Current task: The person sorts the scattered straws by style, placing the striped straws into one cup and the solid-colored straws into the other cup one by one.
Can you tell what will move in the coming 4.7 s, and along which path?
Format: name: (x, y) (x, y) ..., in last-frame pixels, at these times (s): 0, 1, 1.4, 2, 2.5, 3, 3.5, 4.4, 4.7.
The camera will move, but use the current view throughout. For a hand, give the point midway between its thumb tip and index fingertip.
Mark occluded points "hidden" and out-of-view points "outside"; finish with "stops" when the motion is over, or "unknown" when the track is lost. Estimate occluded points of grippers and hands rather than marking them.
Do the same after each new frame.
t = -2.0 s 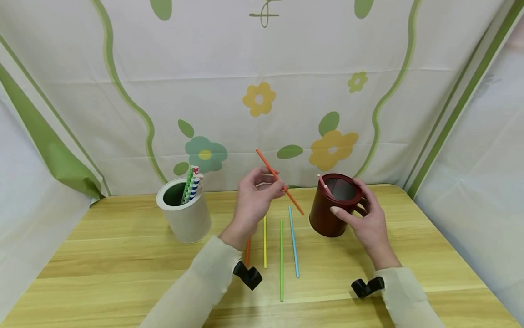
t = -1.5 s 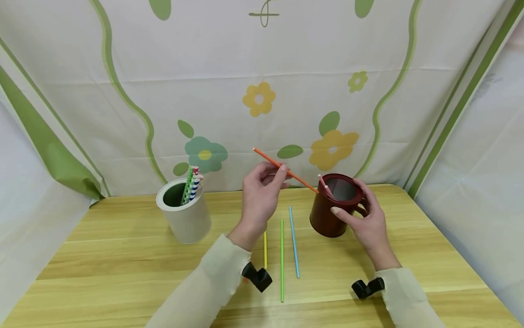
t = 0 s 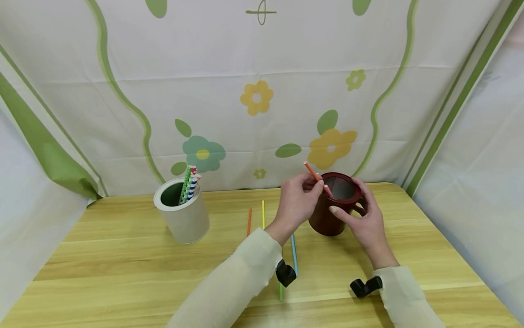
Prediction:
orange straw: (315, 176) (319, 180) (324, 186) stops
left hand: (325, 183) (326, 183) (326, 182) (314, 183) (270, 187) (247, 204) (245, 218) (248, 223) (249, 223)

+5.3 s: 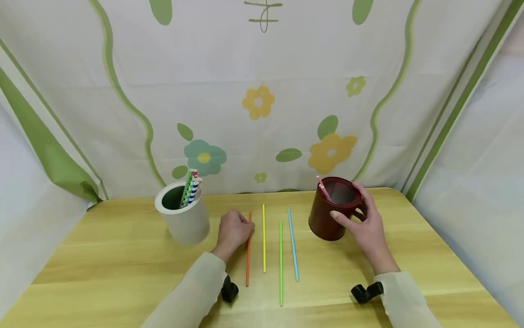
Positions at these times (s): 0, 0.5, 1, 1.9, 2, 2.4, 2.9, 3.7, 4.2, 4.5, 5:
orange straw: (249, 249) (252, 240) (264, 231) (276, 209) (276, 206) (278, 200) (283, 186) (307, 181) (320, 185) (322, 188) (323, 188)
left hand: (249, 231) (246, 214) (254, 209) (263, 196) (264, 193) (267, 187) (271, 177) (300, 174) (319, 179) (325, 186) (327, 188)

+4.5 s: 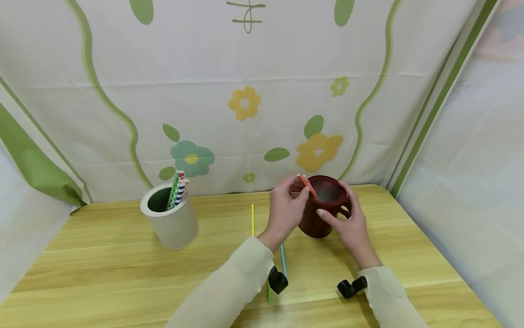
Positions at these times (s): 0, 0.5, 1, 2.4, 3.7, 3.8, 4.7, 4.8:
yellow straw: (253, 223) (253, 223) (253, 223) (253, 223) (245, 237) (246, 237) (250, 228) (250, 227)
left hand: (311, 185) (313, 186) (314, 186) (254, 216) (250, 220) (251, 220) (248, 206) (248, 205)

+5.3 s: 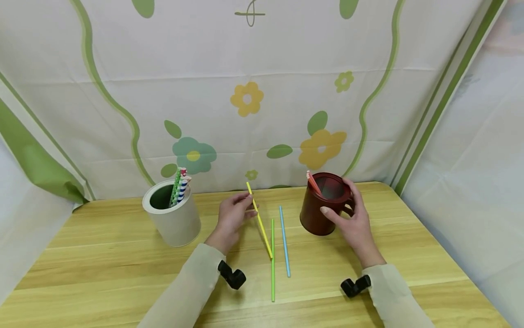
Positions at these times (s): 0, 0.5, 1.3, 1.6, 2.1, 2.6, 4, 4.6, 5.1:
yellow straw: (260, 220) (272, 195) (290, 168) (298, 172) (310, 183) (312, 184) stops
left hand: (252, 196) (262, 174) (277, 154) (289, 161) (306, 178) (312, 180) (282, 194) (270, 204) (271, 222)

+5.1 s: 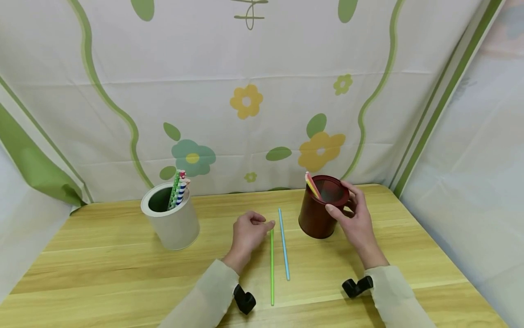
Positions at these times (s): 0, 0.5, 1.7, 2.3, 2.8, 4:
green straw: (272, 262) (272, 262) (274, 259) (275, 255) (280, 215) (302, 184)
left hand: (270, 224) (274, 236) (270, 233) (268, 229) (267, 194) (294, 179)

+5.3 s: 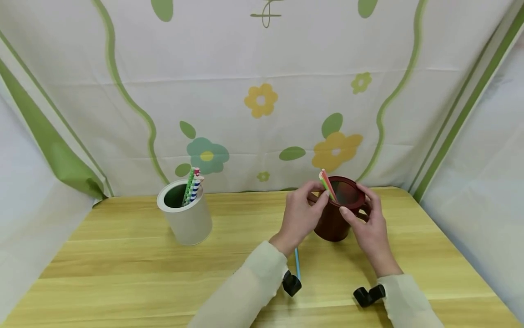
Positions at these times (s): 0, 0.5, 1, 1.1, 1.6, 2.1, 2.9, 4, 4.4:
light blue straw: (297, 261) (297, 261) (297, 261) (297, 261) (297, 261) (297, 261) (297, 261) (288, 237) (289, 234)
left hand: (331, 193) (331, 194) (323, 190) (320, 191) (307, 201) (293, 217) (295, 223) (290, 214) (284, 210)

